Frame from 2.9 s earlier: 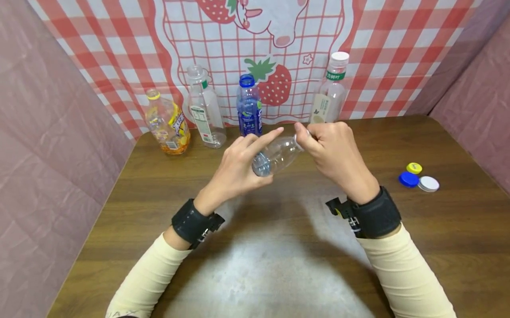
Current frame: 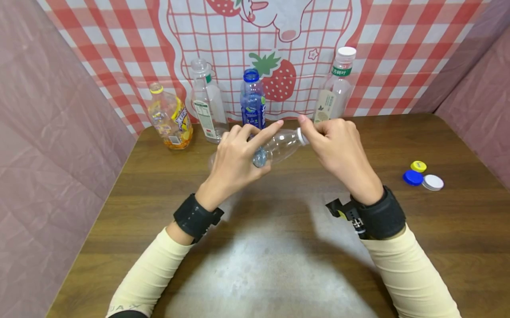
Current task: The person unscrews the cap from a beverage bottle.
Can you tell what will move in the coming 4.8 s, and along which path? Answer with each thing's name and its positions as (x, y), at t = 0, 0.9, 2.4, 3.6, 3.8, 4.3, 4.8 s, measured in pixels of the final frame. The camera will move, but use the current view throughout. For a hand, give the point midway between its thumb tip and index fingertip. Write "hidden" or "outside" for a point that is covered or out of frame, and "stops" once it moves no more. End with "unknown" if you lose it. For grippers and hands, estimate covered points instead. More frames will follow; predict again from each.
white cap with green logo: (304, 135) (305, 129) (303, 131) (307, 133) (308, 133) (409, 143) (454, 196)
right hand: (317, 136) (307, 131) (305, 124) (308, 133) (309, 134) (407, 146) (454, 194)

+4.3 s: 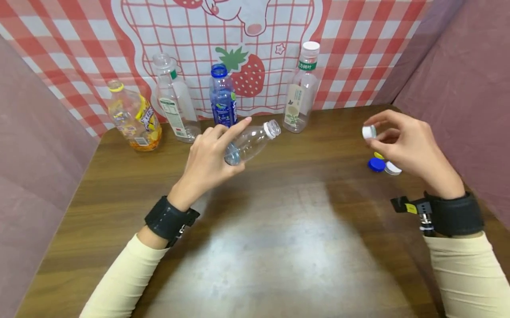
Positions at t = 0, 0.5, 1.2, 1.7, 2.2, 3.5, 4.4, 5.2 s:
clear water bottle with dark green label: (235, 154) (233, 150) (231, 148) (231, 145) (224, 139) (258, 100) (262, 96) (262, 95)
white cap with green logo: (369, 133) (410, 179) (414, 182) stops
left hand: (252, 143) (248, 140) (247, 137) (246, 135) (237, 131) (266, 94) (269, 87) (268, 81)
right hand: (368, 136) (410, 177) (423, 171) (358, 147) (267, 132) (297, 122) stops

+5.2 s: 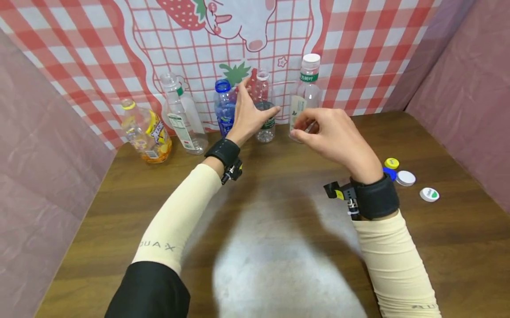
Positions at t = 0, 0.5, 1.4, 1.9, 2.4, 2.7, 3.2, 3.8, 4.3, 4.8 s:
clear tea bottle with green neck band: (306, 100) (306, 100) (306, 100) (311, 106) (274, 135) (246, 153) (238, 152) (240, 154) (244, 156) (244, 157)
plain white cap: (311, 60) (311, 60) (311, 60) (323, 66) (304, 104) (281, 129) (273, 133) stops
left hand: (269, 93) (281, 119) (312, 91) (318, 100) (286, 133) (260, 148) (246, 147) (253, 149) (256, 154) (258, 157)
right hand: (297, 133) (307, 128) (339, 114) (344, 112) (330, 116) (300, 124) (283, 130) (290, 133) (289, 133) (287, 128)

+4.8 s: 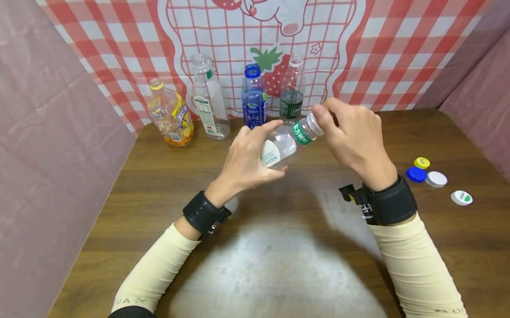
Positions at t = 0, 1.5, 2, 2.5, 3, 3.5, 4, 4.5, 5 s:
left hand: (289, 148) (281, 143) stops
right hand: (327, 119) (321, 125) (317, 123) (318, 115) (326, 123) (316, 123) (315, 122) (318, 124) (323, 127)

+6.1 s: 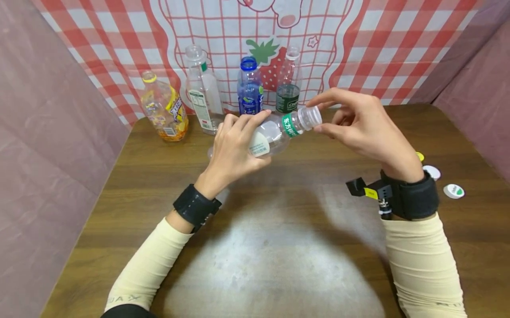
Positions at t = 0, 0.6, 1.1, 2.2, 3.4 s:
clear tea bottle with green neck band: (261, 137) (260, 137) (262, 139) (259, 135) (321, 108)
plain white cap: (314, 117) (419, 134) (443, 159) hidden hidden
left hand: (275, 136) (275, 135) (279, 137) (273, 132) (328, 99)
right hand: (318, 119) (417, 133) (443, 157) (361, 131) (371, 115)

